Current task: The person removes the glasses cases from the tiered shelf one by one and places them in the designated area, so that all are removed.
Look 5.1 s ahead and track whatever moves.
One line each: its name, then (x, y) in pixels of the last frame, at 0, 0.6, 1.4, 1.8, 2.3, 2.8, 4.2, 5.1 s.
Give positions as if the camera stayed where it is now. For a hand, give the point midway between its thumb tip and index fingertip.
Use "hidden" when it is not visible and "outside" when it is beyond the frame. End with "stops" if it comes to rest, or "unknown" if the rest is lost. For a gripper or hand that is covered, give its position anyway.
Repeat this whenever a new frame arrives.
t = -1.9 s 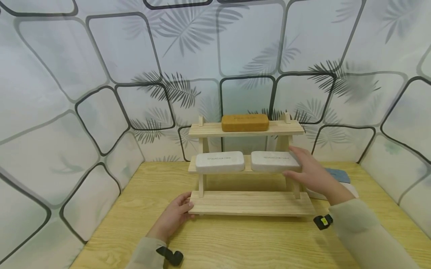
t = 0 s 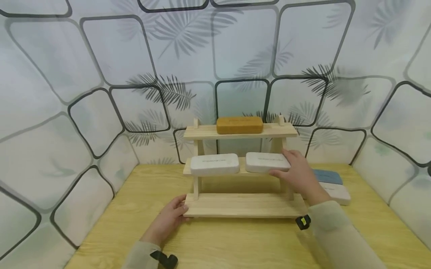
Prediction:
white glasses case: (269, 163) (269, 162) (276, 169) (282, 171) (288, 178) (299, 179) (332, 204) (332, 205)
right hand: (275, 160) (274, 161) (281, 169) (286, 171) (294, 180) (303, 180) (333, 205) (332, 206)

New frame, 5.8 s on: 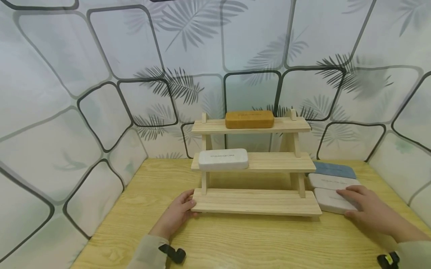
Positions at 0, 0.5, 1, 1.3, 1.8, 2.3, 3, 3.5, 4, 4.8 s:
right hand: (339, 202) (342, 199) (342, 197) (342, 197) (336, 192) (325, 184) (308, 179) (296, 177) (284, 175) (273, 176)

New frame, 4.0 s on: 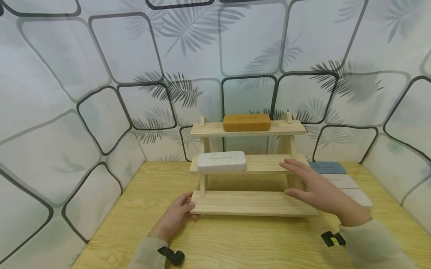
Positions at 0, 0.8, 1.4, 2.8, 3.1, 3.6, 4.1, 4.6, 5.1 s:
white glasses case: (222, 162) (222, 162) (222, 162) (222, 162) (222, 162) (222, 162) (221, 162) (221, 162) (234, 166)
right hand: (281, 176) (270, 177) (257, 174) (237, 170) (234, 166) (229, 158) (228, 158) (229, 160) (243, 164)

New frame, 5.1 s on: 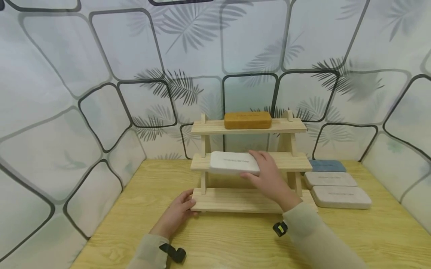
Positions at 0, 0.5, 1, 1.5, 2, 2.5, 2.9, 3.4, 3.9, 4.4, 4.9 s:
white glasses case: (235, 164) (255, 168) (280, 175) (321, 189) (345, 195) (351, 199) (351, 203) (355, 210) (355, 215) stops
right hand: (244, 162) (263, 166) (290, 174) (331, 186) (355, 191) (362, 196) (361, 200) (366, 205) (364, 209) (363, 213) (365, 211)

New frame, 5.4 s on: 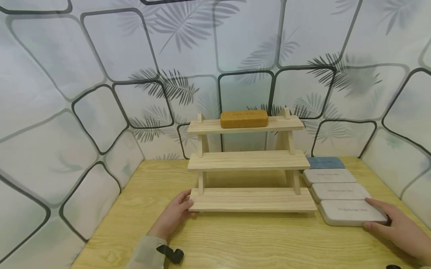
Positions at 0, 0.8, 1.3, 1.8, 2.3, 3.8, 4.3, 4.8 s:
right hand: (364, 206) (358, 195) (337, 183) (321, 172) (310, 169) (271, 146) (264, 136) (259, 122)

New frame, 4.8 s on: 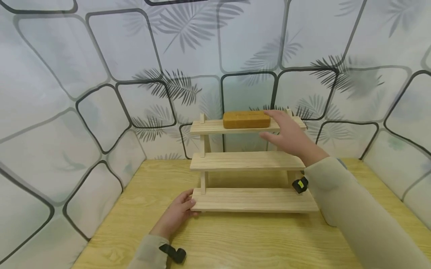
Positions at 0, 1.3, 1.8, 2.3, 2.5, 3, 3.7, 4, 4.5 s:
orange-brown glasses case: (246, 120) (246, 120) (246, 120) (246, 120) (246, 120) (247, 121) (249, 125) (250, 125) (253, 131)
right hand: (261, 122) (254, 115) (251, 114) (252, 117) (252, 118) (254, 119) (256, 123) (259, 123) (262, 129)

